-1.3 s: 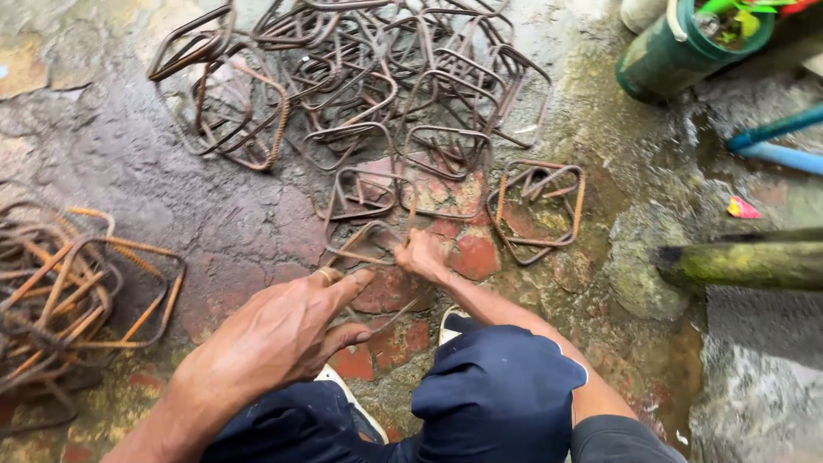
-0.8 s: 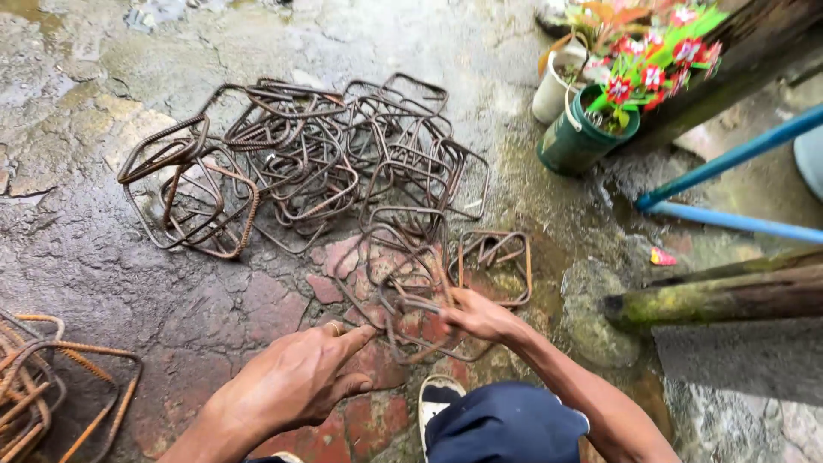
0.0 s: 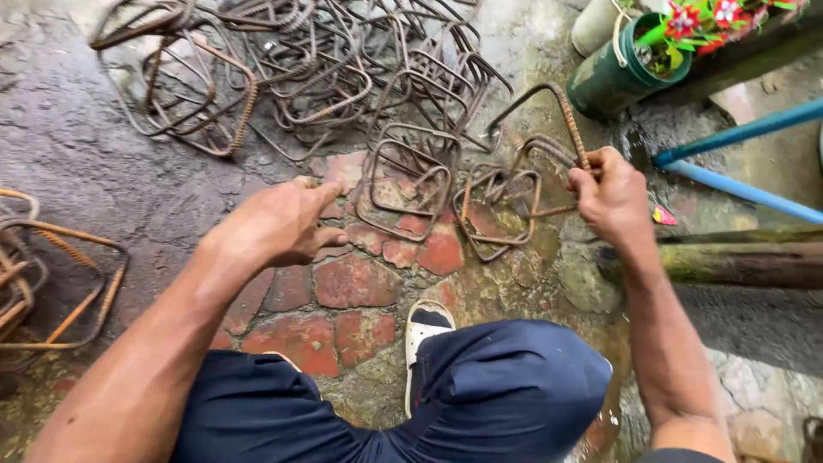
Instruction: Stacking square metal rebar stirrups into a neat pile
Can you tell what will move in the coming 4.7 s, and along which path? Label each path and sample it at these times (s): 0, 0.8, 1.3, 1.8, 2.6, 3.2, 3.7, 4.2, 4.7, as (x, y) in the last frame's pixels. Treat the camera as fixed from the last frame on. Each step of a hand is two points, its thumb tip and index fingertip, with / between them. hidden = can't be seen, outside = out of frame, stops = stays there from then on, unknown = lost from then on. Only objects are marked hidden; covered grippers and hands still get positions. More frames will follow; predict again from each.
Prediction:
bunch of rusty square rebar stirrups: (534, 152) (492, 221) (496, 217) (493, 249) (498, 256) hidden hidden hidden hidden
small stack of rusty square stirrups: (499, 212) (499, 212) (509, 207) (500, 246) stops
pair of dark square rebar stirrups: (406, 183) (406, 183) (406, 183) (406, 183) (470, 193) (504, 238) stops
bunch of dark square rebar stirrups: (422, 105) (422, 105) (422, 105) (422, 105) (422, 105) (422, 105) (427, 109) (439, 116) (637, 108)
left hand: (343, 239)/(336, 199) (340, 218)/(325, 178) (344, 221)/(328, 181) (343, 217)/(330, 178) (341, 225)/(335, 188) (332, 231)/(332, 187) (340, 239)/(325, 195) (352, 246)/(341, 200) (350, 222)/(339, 189)
right hand: (566, 176)/(575, 167) (467, 263)/(488, 252) (459, 266)/(488, 229) (457, 212)/(472, 215) (504, 179)/(516, 187) (537, 234)/(558, 225) (449, 113)/(454, 116) (458, 113)/(458, 118) (576, 208)/(570, 226)

